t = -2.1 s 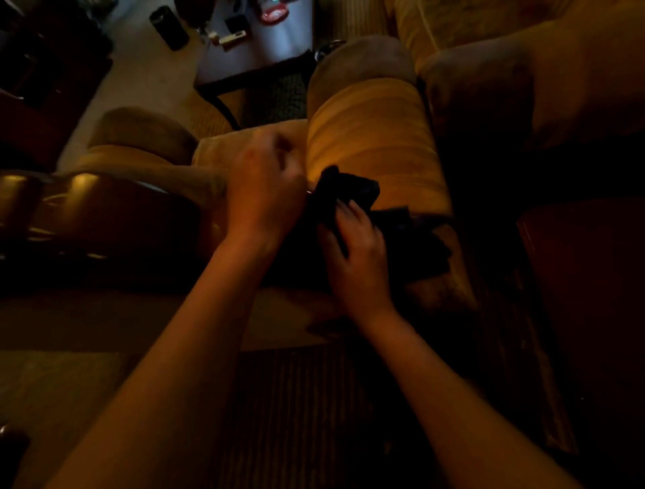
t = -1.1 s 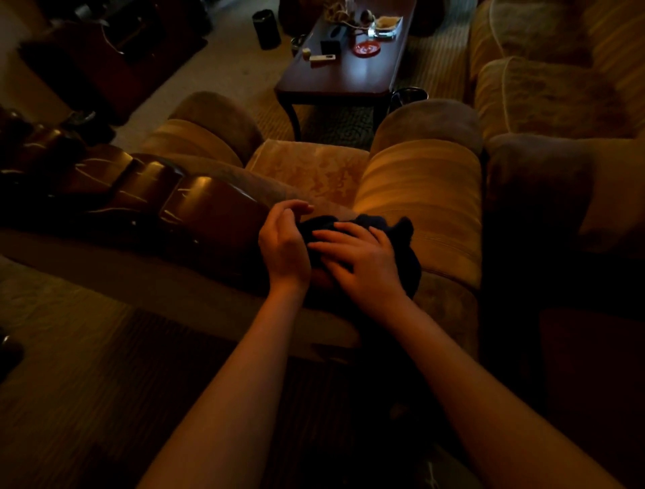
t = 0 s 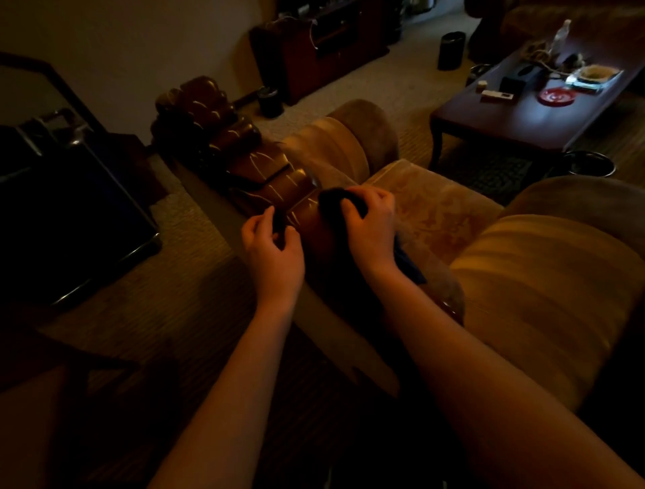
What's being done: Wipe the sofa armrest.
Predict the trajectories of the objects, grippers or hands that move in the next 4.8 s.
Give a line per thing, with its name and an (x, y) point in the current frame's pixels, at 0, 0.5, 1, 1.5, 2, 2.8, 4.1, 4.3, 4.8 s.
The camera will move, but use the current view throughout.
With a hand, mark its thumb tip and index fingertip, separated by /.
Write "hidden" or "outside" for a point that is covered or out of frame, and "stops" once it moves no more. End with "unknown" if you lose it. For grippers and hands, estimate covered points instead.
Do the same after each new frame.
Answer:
dark blue cleaning cloth: (358, 247) (353, 235) (366, 241) (365, 237) (354, 250) (364, 236) (381, 260) (345, 215) (345, 213)
left hand: (288, 222)/(267, 202) (292, 224)/(269, 195) (280, 157)/(287, 149) (289, 157)/(293, 160) (291, 160)/(296, 160) (291, 162)/(294, 162) (296, 164)/(295, 161) stops
right hand: (344, 198)/(347, 185) (338, 189)/(339, 171) (302, 213)/(299, 203) (303, 207)/(300, 201) (346, 204)/(342, 190) (308, 197)/(311, 174) (364, 200)/(365, 220) (327, 175)/(325, 184) (330, 173)/(328, 178)

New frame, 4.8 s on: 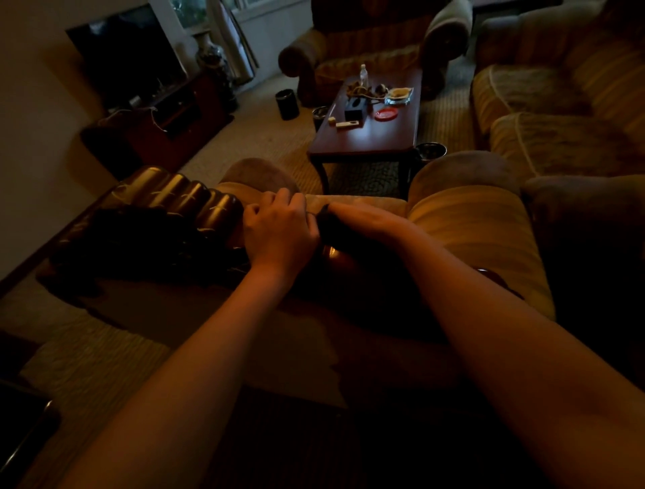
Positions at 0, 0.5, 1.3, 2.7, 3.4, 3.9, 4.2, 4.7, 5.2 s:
dark blue cleaning cloth: (355, 240) (432, 283) (402, 294) (339, 350) (367, 357) (457, 377) (407, 382) (428, 393) (500, 401)
left hand: (304, 212)/(295, 213) (303, 213)/(295, 215) (309, 209)/(304, 210) (324, 240)/(337, 227) (334, 242)/(342, 229) (482, 318)/(501, 281) (497, 321)/(495, 269) (498, 319)/(501, 273) (524, 337)/(513, 294)
right hand: (326, 211)/(321, 218) (408, 243)/(419, 249) (359, 302)/(379, 272) (348, 324)/(370, 318) (362, 331)/(369, 317) (493, 348)/(526, 350) (409, 337)/(442, 339) (441, 336)/(468, 332) (528, 363)/(531, 350)

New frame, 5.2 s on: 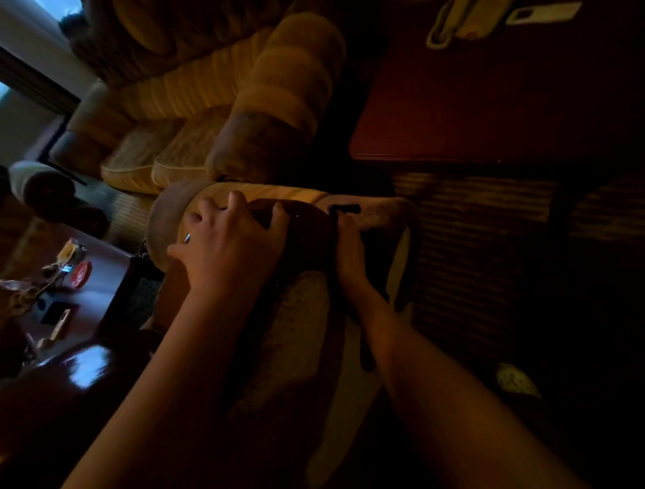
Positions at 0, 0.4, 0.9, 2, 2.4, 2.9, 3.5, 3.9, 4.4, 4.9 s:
dark blue cleaning cloth: (371, 257) (370, 275) (328, 190) (207, 203) (245, 275) (7, 338) outside outside outside outside
left hand: (282, 206)/(242, 202) (276, 202)/(237, 203) (231, 199)/(227, 200) (63, 299)/(78, 267) (152, 315)/(118, 290) outside unknown
right hand: (335, 218)/(326, 212) (337, 253)/(341, 231) (291, 194)/(280, 187) (222, 237)/(194, 237) (146, 228)/(133, 230) outside outside outside outside outside

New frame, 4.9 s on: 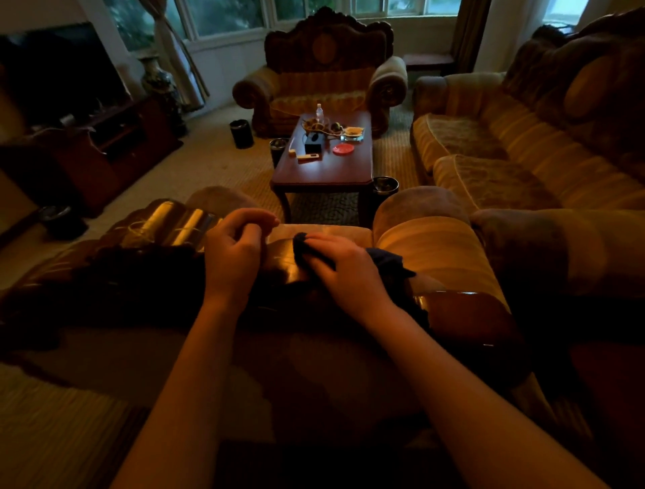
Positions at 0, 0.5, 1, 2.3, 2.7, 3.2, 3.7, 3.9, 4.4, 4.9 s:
dark blue cleaning cloth: (368, 270) (348, 261) (341, 265) (350, 248) (325, 272) (341, 262) (329, 265) (326, 275) (321, 280) (323, 274)
left hand: (255, 224)/(277, 218) (245, 218)/(262, 212) (254, 222)/(271, 214) (305, 249)/(293, 247) (308, 249)/(291, 234) (313, 242)/(292, 233) (307, 254)/(294, 236) (306, 254)/(293, 237) (305, 255)/(292, 237) (311, 244)/(293, 236)
right hand: (306, 255)/(301, 237) (293, 238)/(287, 223) (293, 225)/(290, 238) (334, 240)/(316, 230) (287, 242)/(272, 258) (297, 236)/(274, 236) (287, 238)/(269, 246) (277, 245)/(255, 251) (270, 247)/(252, 260) (279, 252)/(281, 270)

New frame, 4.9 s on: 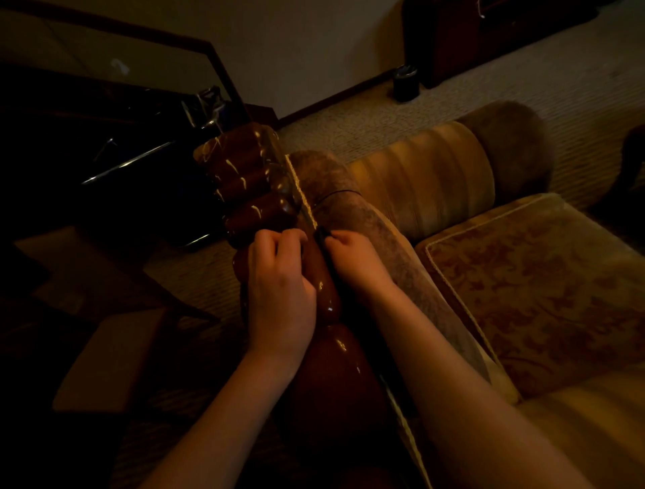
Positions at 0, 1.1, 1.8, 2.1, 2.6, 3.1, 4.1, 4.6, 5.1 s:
dark blue cleaning cloth: (353, 297) (380, 333) (273, 426) (208, 375) (240, 321) (266, 311) (269, 318) (275, 327) (281, 375)
left hand: (285, 260)/(299, 236) (285, 265)/(304, 247) (248, 385)/(256, 342) (191, 323)/(156, 281) (237, 320)/(234, 281) (245, 292)/(242, 267) (250, 299)/(249, 275) (261, 304)/(256, 283) (273, 361)/(279, 337)
right hand: (325, 237)/(314, 254) (348, 279)/(345, 291) (274, 323)/(254, 307) (231, 278)/(220, 266) (272, 259)/(283, 225) stops

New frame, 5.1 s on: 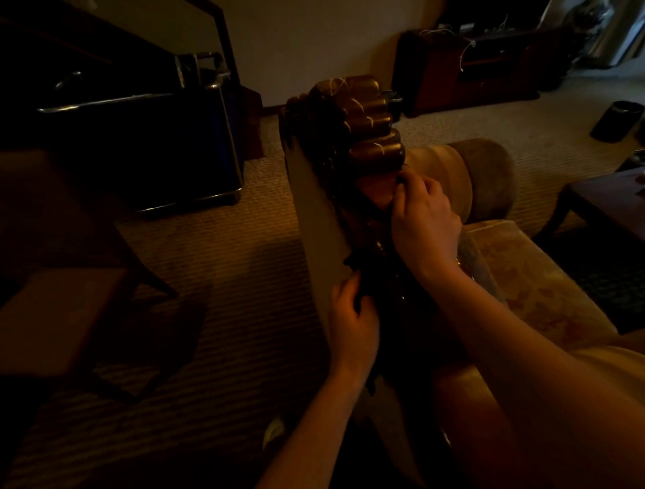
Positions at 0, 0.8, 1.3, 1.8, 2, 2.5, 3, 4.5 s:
dark blue cleaning cloth: (371, 297) (370, 322) (432, 174) (427, 217) (421, 226) (383, 160) (386, 151) (404, 114)
left hand: (368, 283)/(368, 266) (365, 297)/(375, 274) (418, 114)/(463, 130) (350, 98)/(369, 99) (341, 96)/(357, 97) (384, 71)/(388, 78) (396, 72)/(390, 98) (403, 57)/(394, 87)
right hand: (402, 184)/(402, 166) (405, 187)/(401, 168) (429, 151)/(454, 110) (438, 177)/(457, 166) (430, 188)/(456, 183) (378, 135)/(400, 124) (389, 125)/(403, 136) (403, 99)/(420, 100)

